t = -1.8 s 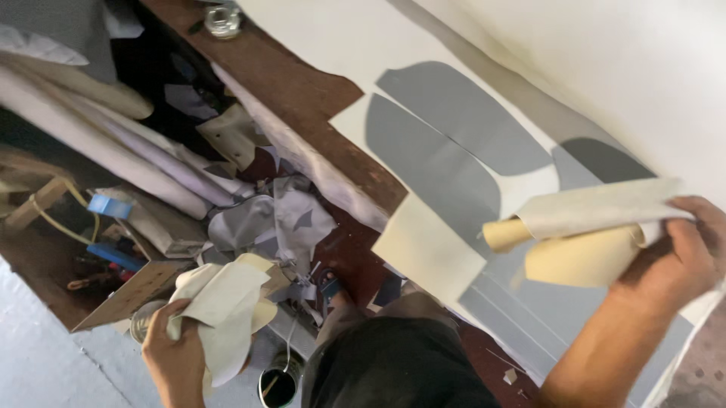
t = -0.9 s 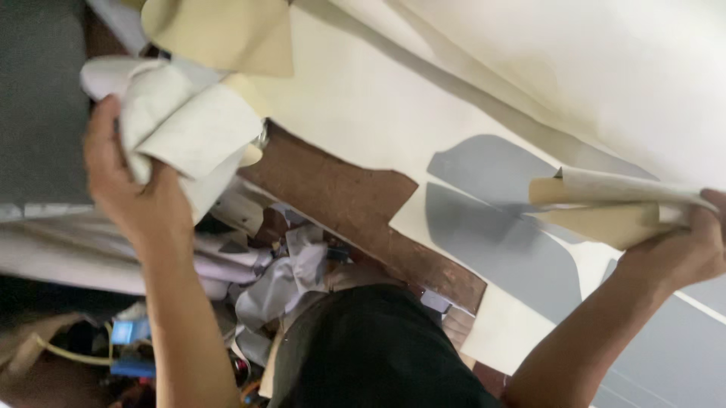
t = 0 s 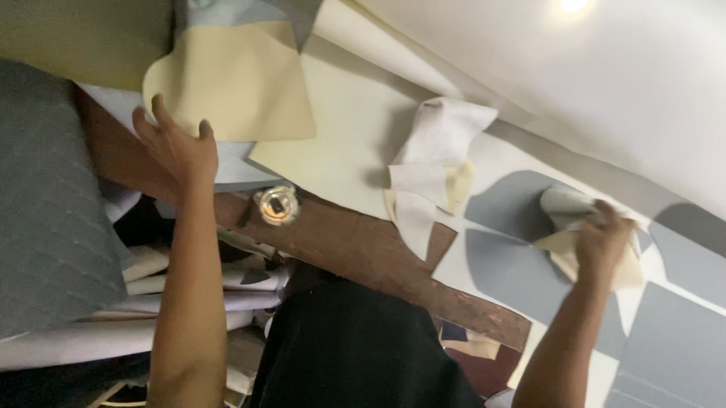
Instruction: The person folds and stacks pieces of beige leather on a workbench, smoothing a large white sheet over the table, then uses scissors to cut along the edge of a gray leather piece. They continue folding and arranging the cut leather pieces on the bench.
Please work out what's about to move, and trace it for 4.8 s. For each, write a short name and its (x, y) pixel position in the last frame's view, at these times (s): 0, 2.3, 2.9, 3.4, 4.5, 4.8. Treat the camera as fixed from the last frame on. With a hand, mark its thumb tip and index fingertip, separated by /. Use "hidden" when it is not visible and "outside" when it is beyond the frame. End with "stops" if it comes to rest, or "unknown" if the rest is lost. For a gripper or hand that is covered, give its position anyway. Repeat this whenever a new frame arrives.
folded beige leather bundle: (579, 238) (551, 240) stops
large white foam sheet roll: (476, 102) (389, 138) (382, 126) stops
shiny round metal weight: (277, 204) (277, 204) (287, 213) (309, 220) (287, 185) (258, 168)
long steel ruler: hidden (284, 135) (292, 114) (260, 96) (211, 75) (211, 75)
pile of gray and beige leather pieces: (233, 91) (223, 4) (256, 21) stops
left hand: (205, 123)/(155, 92) (238, 12)/outside (326, 165)/(308, 116) (279, 118)/(277, 96) (270, 66)/(297, 36) (268, 73)/(276, 47)
right hand: (592, 223)/(602, 204) (350, 222)/(359, 201) (280, 246)/(306, 199) (304, 253)/(327, 207) (288, 208)/(292, 166) (257, 199)/(249, 157)

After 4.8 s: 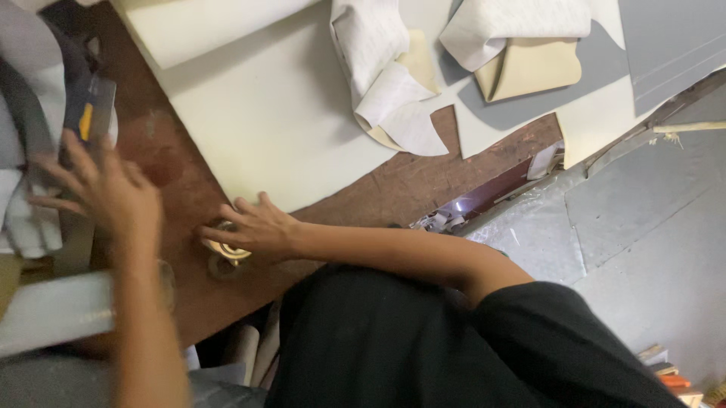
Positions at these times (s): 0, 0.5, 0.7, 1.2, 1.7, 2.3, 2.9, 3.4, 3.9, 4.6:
rectangular beige leather piece: (374, 48) (372, 37) (367, 33) (294, 97) (292, 93) (324, 98) (308, 105) (306, 106) (303, 116) (303, 113)
small pointed leather scrap: (399, 111) (391, 111) (383, 104) outside (540, 3) stops
shiny round metal weight: (230, 243) (244, 231) stops
left hand: (123, 152)/(94, 119) (380, 79)/(346, 52) (378, 54)/(366, 65) (269, 130)/(211, 115) (286, 105)/(280, 106) (199, 138)/(196, 140) (210, 68)/(188, 64) (237, 125)/(186, 90) (248, 131)/(197, 101) (219, 91)/(188, 57)
right hand: (253, 253)/(204, 232) (391, 132)/(405, 76) (387, 108)/(381, 92) outside (318, 135)/(330, 98) outside (379, 59)/(389, 60) (382, 63)/(388, 59) (368, 52)/(375, 40) (360, 34)/(371, 28)

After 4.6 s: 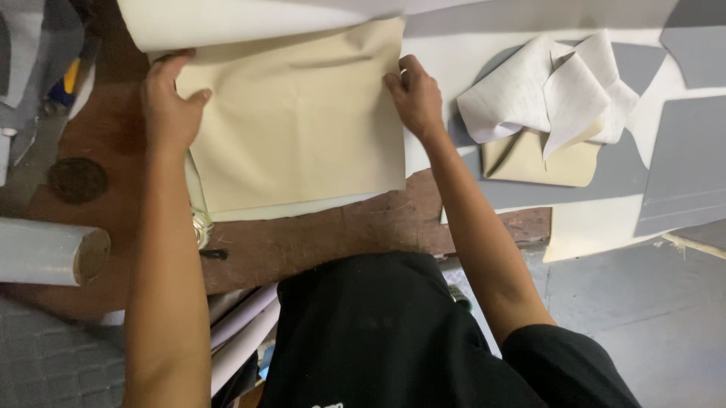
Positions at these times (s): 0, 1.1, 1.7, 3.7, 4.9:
rectangular beige leather piece: (301, 125) (295, 111) (295, 111) (361, 107) (390, 128)
large white foam sheet roll: (437, 28) (432, 92) (444, 118) (261, 97) outside
shiny round metal weight: (200, 230) (153, 229) (144, 247) (144, 247) hidden
left hand: (215, 82)/(192, 38) (182, 207)/(155, 194) (207, 173)/(193, 175) (313, 212)/(295, 195) outside
right hand: (384, 68)/(398, 65) (426, 162)/(452, 145) (436, 156)/(451, 134) (441, 51)/(473, 12) (416, 148)/(430, 128)

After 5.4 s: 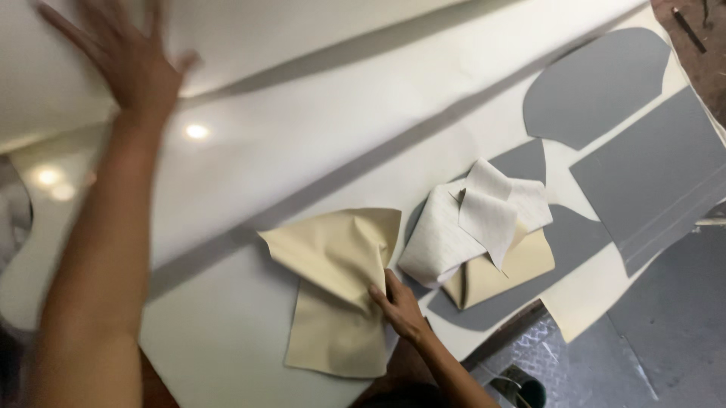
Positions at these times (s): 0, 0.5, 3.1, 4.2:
rectangular beige leather piece: (338, 286) (334, 282) (306, 270) (306, 270)
large white foam sheet roll: (318, 147) (315, 118) hidden (363, 146)
left hand: (202, 64)/outside (185, 24)/outside unknown
right hand: (371, 286)/(373, 272) (389, 268)/(373, 278) (526, 208)/(530, 196) (575, 299)/(570, 304)

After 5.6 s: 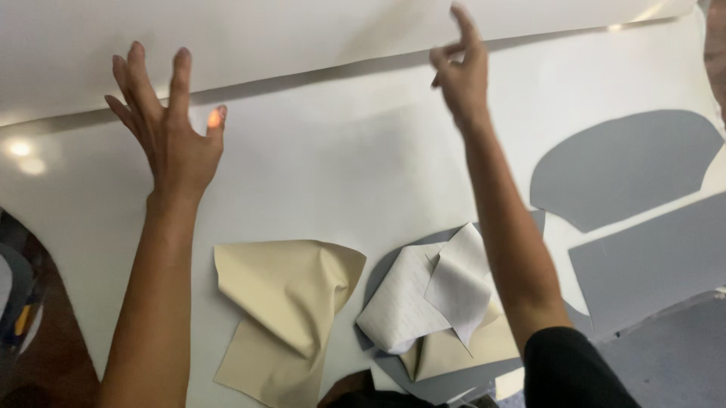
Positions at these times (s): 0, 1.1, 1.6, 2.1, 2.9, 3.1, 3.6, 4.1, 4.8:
rectangular beige leather piece: (286, 312) (286, 312) (286, 312) (286, 312) (286, 312) (286, 312) (288, 266) (254, 270) (252, 270)
large white foam sheet roll: (352, 136) hidden hidden (301, 370) stops

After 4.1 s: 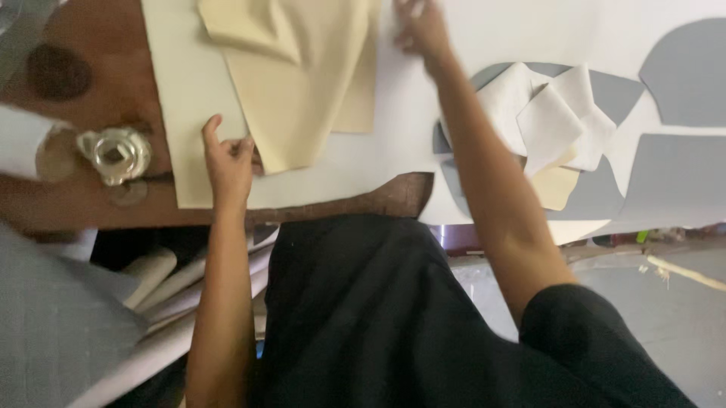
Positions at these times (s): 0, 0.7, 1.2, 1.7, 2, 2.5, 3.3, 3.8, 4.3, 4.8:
rectangular beige leather piece: (301, 74) (325, 56) (364, 63) (358, 73) (356, 91) (358, 83) (350, 91) (352, 92) (357, 55) (357, 55)
left hand: (252, 135)/(219, 111) (284, 37)/outside (322, 64)/(301, 7) (307, 97)/(282, 45) (286, 128)/(259, 83) (295, 74)/(285, 24) (285, 125)/(274, 78) (276, 132)/(262, 90) (402, 96)/(410, 59) (392, 5)/outside
right hand: outside/(397, 3) (413, 41)/(418, 19) (427, 99)/(438, 83) (426, 110)/(433, 111) (428, 108)/(433, 114) (430, 81)/(436, 83) (418, 115)/(427, 115) (422, 111)/(430, 109) (396, 135)/(396, 97) (416, 178)/(417, 157)

